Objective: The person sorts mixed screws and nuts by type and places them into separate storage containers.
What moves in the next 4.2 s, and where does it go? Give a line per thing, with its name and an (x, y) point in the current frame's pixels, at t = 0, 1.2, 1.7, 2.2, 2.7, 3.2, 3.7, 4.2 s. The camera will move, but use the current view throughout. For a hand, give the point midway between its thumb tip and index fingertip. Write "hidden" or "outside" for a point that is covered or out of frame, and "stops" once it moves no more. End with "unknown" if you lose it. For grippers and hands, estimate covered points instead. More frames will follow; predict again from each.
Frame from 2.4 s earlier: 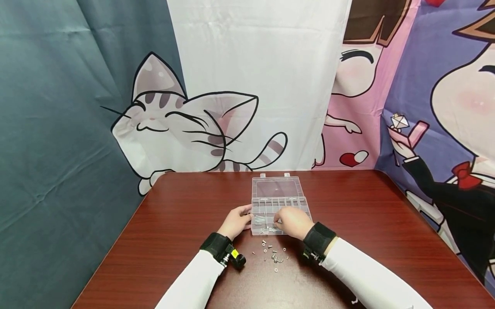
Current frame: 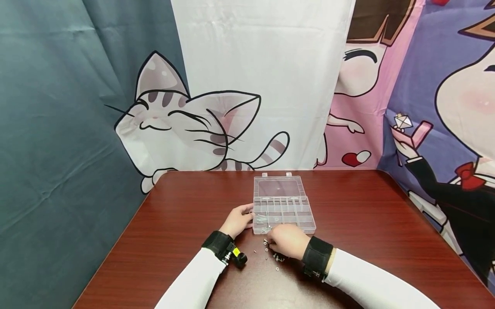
short silver bolt: (270, 245) (291, 210) (288, 214) stops
right hand: (267, 247) (285, 211) (284, 212) (286, 212) (282, 226) (277, 240) (271, 250) (272, 251)

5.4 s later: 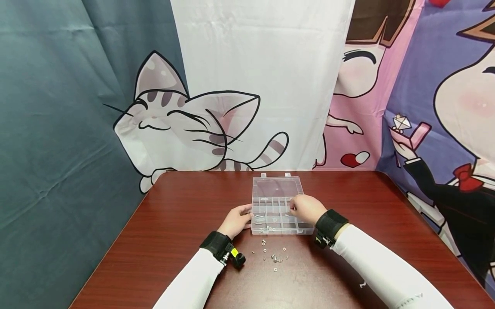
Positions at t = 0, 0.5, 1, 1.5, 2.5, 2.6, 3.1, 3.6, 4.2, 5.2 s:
short silver bolt: (264, 241) (264, 241) (264, 241) (264, 241) (263, 239) (262, 239) (265, 235) (268, 232) (285, 206) (287, 210)
right hand: (287, 212) (285, 212) (284, 219) (282, 243) (258, 242) (258, 242) (264, 243) (268, 244) (282, 213) (284, 211)

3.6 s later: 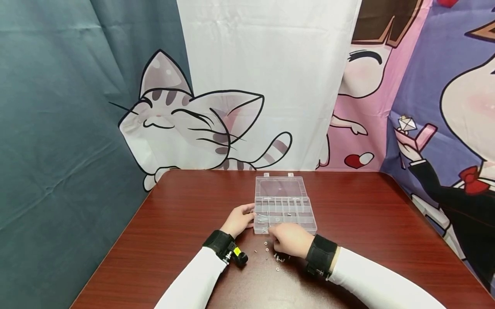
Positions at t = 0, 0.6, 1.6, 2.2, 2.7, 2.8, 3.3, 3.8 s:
short silver bolt: (271, 232) (288, 206) (290, 210) hidden hidden hidden hidden hidden
right hand: (270, 243) (284, 213) (287, 211) (283, 220) (275, 249) (274, 252) (270, 256) (269, 256)

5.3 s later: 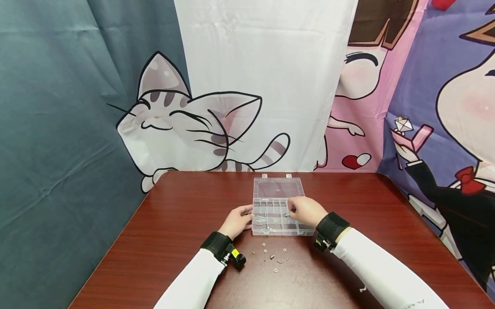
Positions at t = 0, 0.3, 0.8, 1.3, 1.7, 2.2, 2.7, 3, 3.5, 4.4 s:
short silver bolt: (272, 257) (272, 257) (272, 257) (272, 257) (272, 257) (272, 257) (269, 254) (268, 252) (274, 230) (289, 213)
right hand: (286, 213) (285, 212) (285, 216) (281, 238) (278, 249) (267, 259) (264, 257) (266, 256) (270, 234) (284, 213)

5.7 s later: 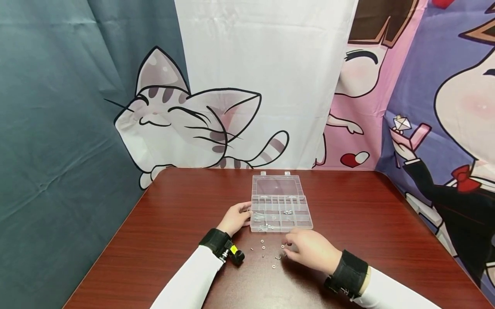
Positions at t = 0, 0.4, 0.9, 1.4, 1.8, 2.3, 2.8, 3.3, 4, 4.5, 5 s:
small thin screw: (286, 256) (286, 256) (284, 254) (283, 252) (282, 236) (288, 215) (288, 216) (289, 217) hidden hidden hidden
right hand: (279, 249) (281, 256) (282, 255) (283, 254) (283, 243) (285, 220) (285, 220) (285, 222) (286, 241) (281, 256) (275, 259)

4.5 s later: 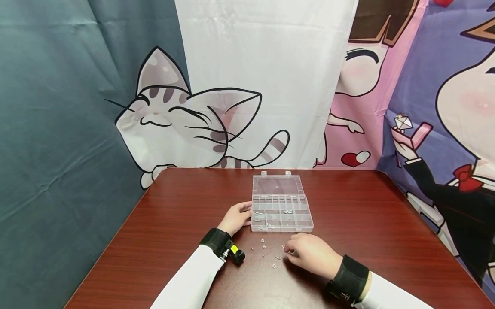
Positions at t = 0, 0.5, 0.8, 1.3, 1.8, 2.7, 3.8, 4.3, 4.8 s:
small thin screw: (279, 257) (279, 257) (278, 257) (278, 254) (288, 220) (293, 217) hidden hidden hidden
right hand: (281, 256) (275, 259) (276, 258) (276, 257) (284, 225) (287, 220) (282, 250) (277, 258) (275, 259)

